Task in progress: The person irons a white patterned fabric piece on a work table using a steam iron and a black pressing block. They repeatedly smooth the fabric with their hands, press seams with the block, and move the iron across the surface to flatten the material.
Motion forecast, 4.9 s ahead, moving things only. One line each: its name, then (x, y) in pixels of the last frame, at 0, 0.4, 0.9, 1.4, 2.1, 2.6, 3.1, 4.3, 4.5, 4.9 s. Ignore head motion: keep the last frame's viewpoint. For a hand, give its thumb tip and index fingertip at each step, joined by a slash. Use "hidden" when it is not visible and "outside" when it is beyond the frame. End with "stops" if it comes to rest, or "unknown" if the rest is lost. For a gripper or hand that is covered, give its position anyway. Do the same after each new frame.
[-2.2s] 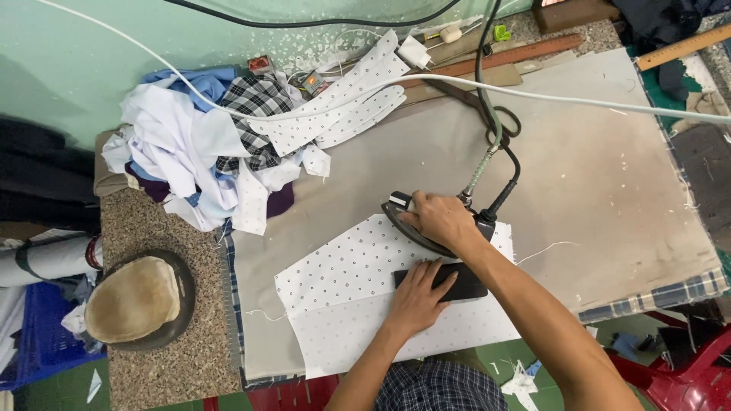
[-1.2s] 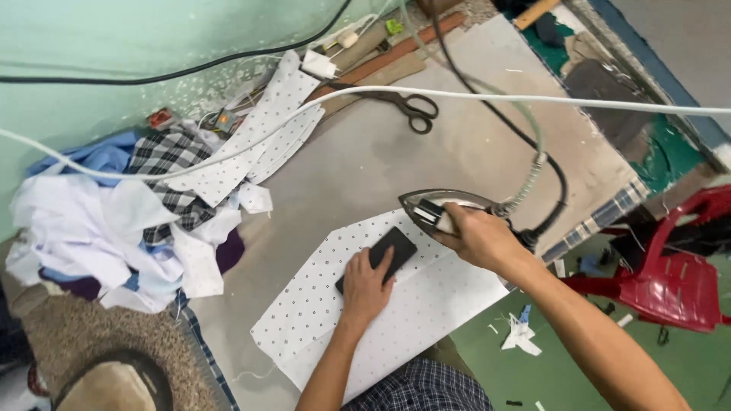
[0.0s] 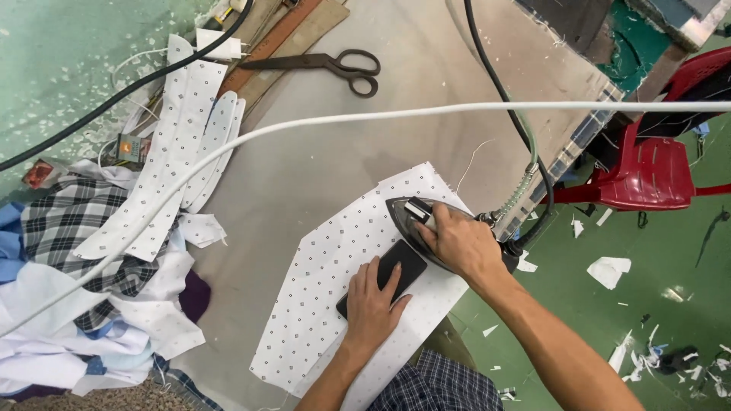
steam iron with black handle: (437, 232) (438, 202) (441, 194) (440, 197) (441, 203) (439, 197) (437, 190) (447, 86) (447, 89) (460, 95)
black rectangular pressing block: (383, 280) (386, 277) (386, 277) (384, 279) (356, 225) (356, 221) (355, 221) (446, 183) (450, 187) (443, 192)
left hand: (409, 293)/(398, 264) (377, 186)/(367, 160) (379, 99)/(362, 70) (413, 302)/(396, 263) (378, 228)/(360, 205) (376, 228)/(359, 205) (377, 229)/(358, 205) (472, 171)/(435, 162) (485, 194)/(443, 179) (402, 330)/(367, 331)
right hand: (417, 225)/(439, 216) (421, 198)/(440, 187) (420, 191)/(442, 181) (417, 186)/(445, 185) (426, 191)/(441, 175) (424, 187)/(447, 183) (425, 178)/(447, 172) (486, 124)/(466, 63) (491, 86)/(462, 54) (437, 91)/(442, 77)

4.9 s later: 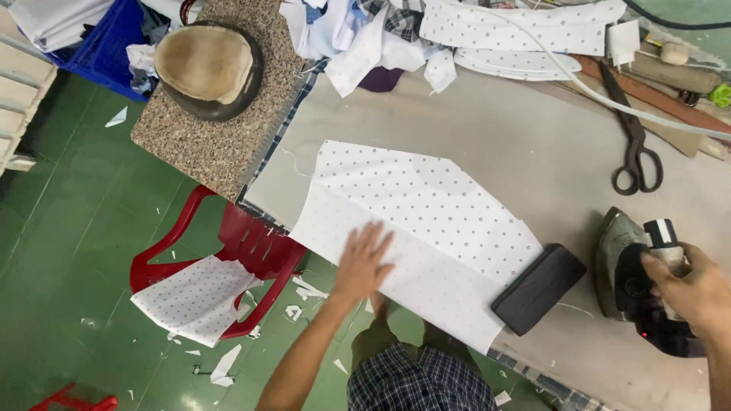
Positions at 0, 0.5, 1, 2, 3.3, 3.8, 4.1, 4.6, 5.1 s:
steam iron with black handle: (648, 280) (484, 284) (430, 289) (397, 232) (387, 243) (355, 207) (355, 208) (353, 212) (351, 214)
left hand: (398, 264)/(394, 232) (301, 247)/(289, 219) (336, 264)/(330, 232) (297, 176)/(290, 151) (333, 229)/(328, 202) (322, 208)/(323, 183) (285, 186)/(271, 161) (307, 206)/(305, 184) (308, 197)/(311, 176)
right hand: (648, 256)/(661, 259) (489, 286)/(506, 254) (415, 301)/(424, 269) (378, 237)/(399, 221) (368, 252)/(378, 226) (338, 214)/(356, 197) (336, 207)/(356, 194) (337, 208)/(358, 197) (368, 258)/(358, 217)

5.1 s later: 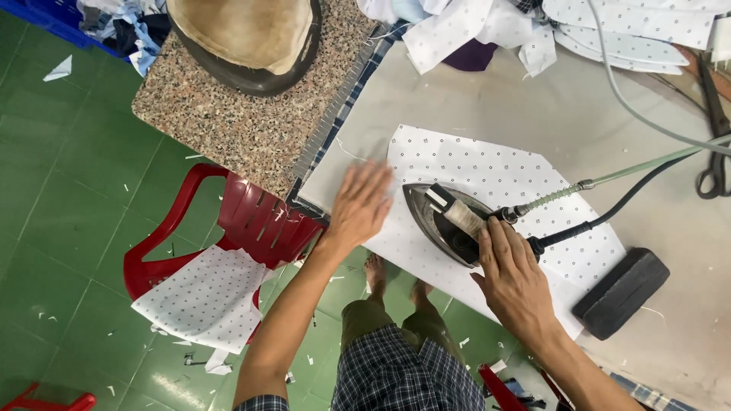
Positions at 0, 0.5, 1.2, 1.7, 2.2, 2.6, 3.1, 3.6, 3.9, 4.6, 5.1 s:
steam iron with black handle: (459, 224) (460, 225) (454, 227) (432, 194) (442, 207) (450, 212) (440, 201) (418, 178) (405, 167) (392, 161) (382, 139)
black rectangular pressing block: (621, 293) (621, 293) (621, 293) (621, 293) (621, 293) (617, 286) (512, 266) (491, 242) (483, 231) stops
left hand: (394, 199)/(396, 172) (391, 204)/(379, 165) (392, 196)/(390, 165) (372, 183)/(362, 156) (586, 312)/(579, 337) (609, 292)/(603, 311) (524, 260)/(527, 258) (491, 247)/(512, 233) (484, 249)/(506, 225) (488, 255)/(508, 221) (478, 226)/(493, 231)
right hand: (476, 274)/(480, 232) (508, 269)/(482, 231) (434, 242)/(449, 215) (411, 202)/(438, 189) (417, 194)/(439, 187) (416, 213)/(434, 189) (409, 206)/(429, 184) (387, 179)/(406, 157) (376, 171)/(395, 145) (363, 160)/(383, 139) (348, 137)/(371, 114)

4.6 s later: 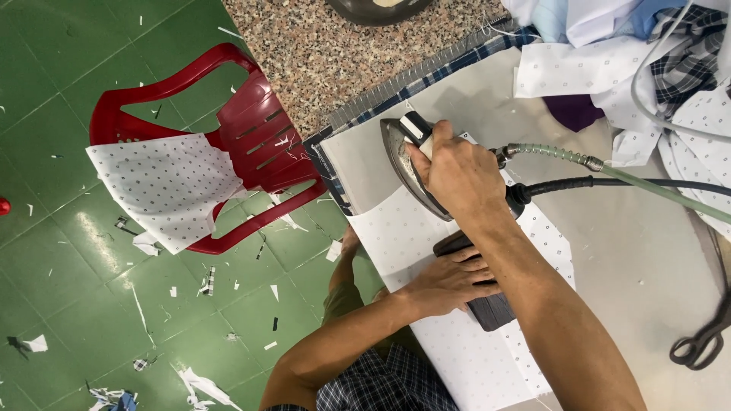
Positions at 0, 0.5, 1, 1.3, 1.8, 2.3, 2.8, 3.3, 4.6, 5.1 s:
steam iron with black handle: (439, 169) (440, 143) (594, 244) (529, 288) (542, 296) (588, 374) outside outside outside (569, 389)
black rectangular pressing block: (475, 281) (472, 283) (476, 169) (478, 170) (481, 169) (487, 205) (543, 318) (514, 280) (441, 163) (441, 159)
left hand: (465, 307)/(505, 289) (474, 276)/(486, 290) (481, 196)/(507, 169) (490, 197)/(513, 170) (500, 204)/(515, 175) (493, 246)/(529, 230) (548, 354)/(581, 346) (508, 303)/(552, 304) (334, 300)/(314, 299) (469, 220)/(507, 182)
right hand: (410, 151)/(443, 141) (410, 117)/(447, 107) (577, 230)/(613, 235) (518, 277)/(548, 282) (559, 279)/(563, 294) (632, 371)/(624, 380) outside outside outside outside/(584, 407)

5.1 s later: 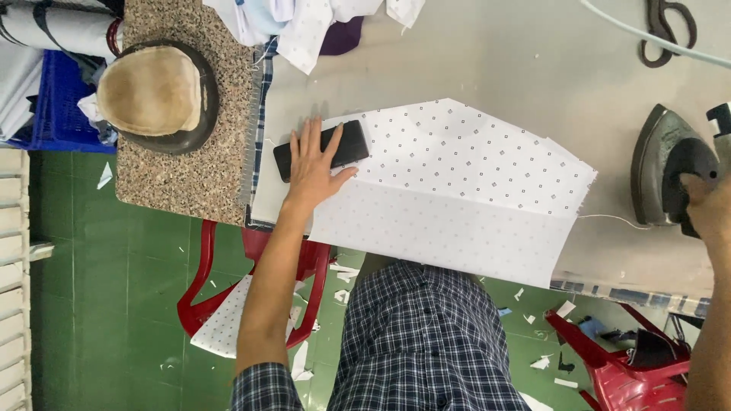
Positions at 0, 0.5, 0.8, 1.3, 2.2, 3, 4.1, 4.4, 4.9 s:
steam iron with black handle: (682, 171) (686, 175) (686, 176) (596, 174) (514, 176) (612, 191) (491, 233) (406, 230) (412, 212)
black rectangular pressing block: (321, 151) (421, 208) (441, 187) (341, 153) (327, 141) (429, 197) (329, 155) (318, 160) (318, 160)
left hand: (355, 167)/(340, 126) (441, 231)/(459, 192) (459, 207)/(471, 172) (362, 152)/(339, 124) (344, 134)/(334, 112) (453, 223)/(467, 190) (376, 145)/(377, 108) (455, 163)/(481, 148) (472, 149)/(500, 142)
right hand: (701, 178)/(688, 174) (696, 151)/outside (700, 152)/outside (595, 149)/(619, 148) (515, 145)/(537, 154) (623, 239)/(693, 209) (488, 227)/(513, 204) (382, 218)/(409, 202) (387, 200)/(413, 197)

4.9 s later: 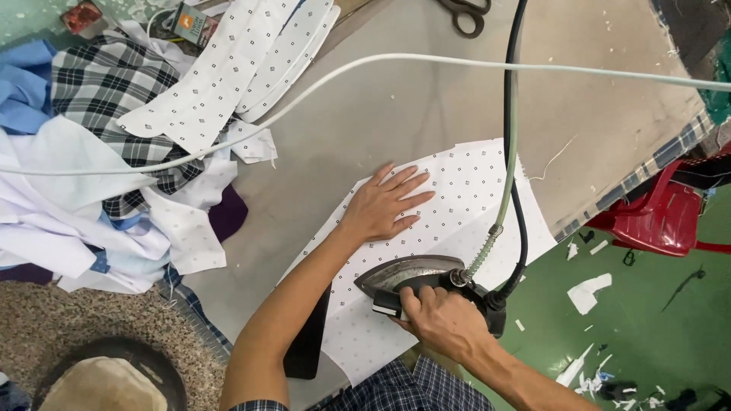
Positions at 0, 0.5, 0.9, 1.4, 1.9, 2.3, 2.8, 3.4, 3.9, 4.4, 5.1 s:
steam iron with black handle: (415, 290) (413, 287) (425, 295) (424, 266) (429, 269) (443, 242) (464, 247) (470, 222) (482, 211) (494, 213) (508, 182)
black rectangular pressing block: (306, 333) (306, 333) (312, 327) (317, 277) (317, 276) (317, 274) (366, 240) (368, 223) (368, 222) (406, 207) (405, 207)
left hand: (420, 216)/(435, 193) (338, 260)/(322, 228) (342, 338)/(319, 317) (342, 282)/(325, 259) (343, 278)/(322, 256) (346, 278)/(322, 256) (394, 248)/(377, 222) (383, 228)/(376, 206) (384, 229)/(375, 206) (431, 214)/(411, 187) (430, 212)/(410, 187)
right hand: (397, 319)/(413, 295) (396, 308)/(409, 282) (405, 319)/(412, 288) (400, 273)/(420, 261) (405, 266)/(429, 253) (424, 234)/(447, 226) (443, 236)/(467, 233) (448, 210)/(474, 207) (465, 197)/(490, 193) (480, 197)/(504, 195) (494, 166)/(520, 161)

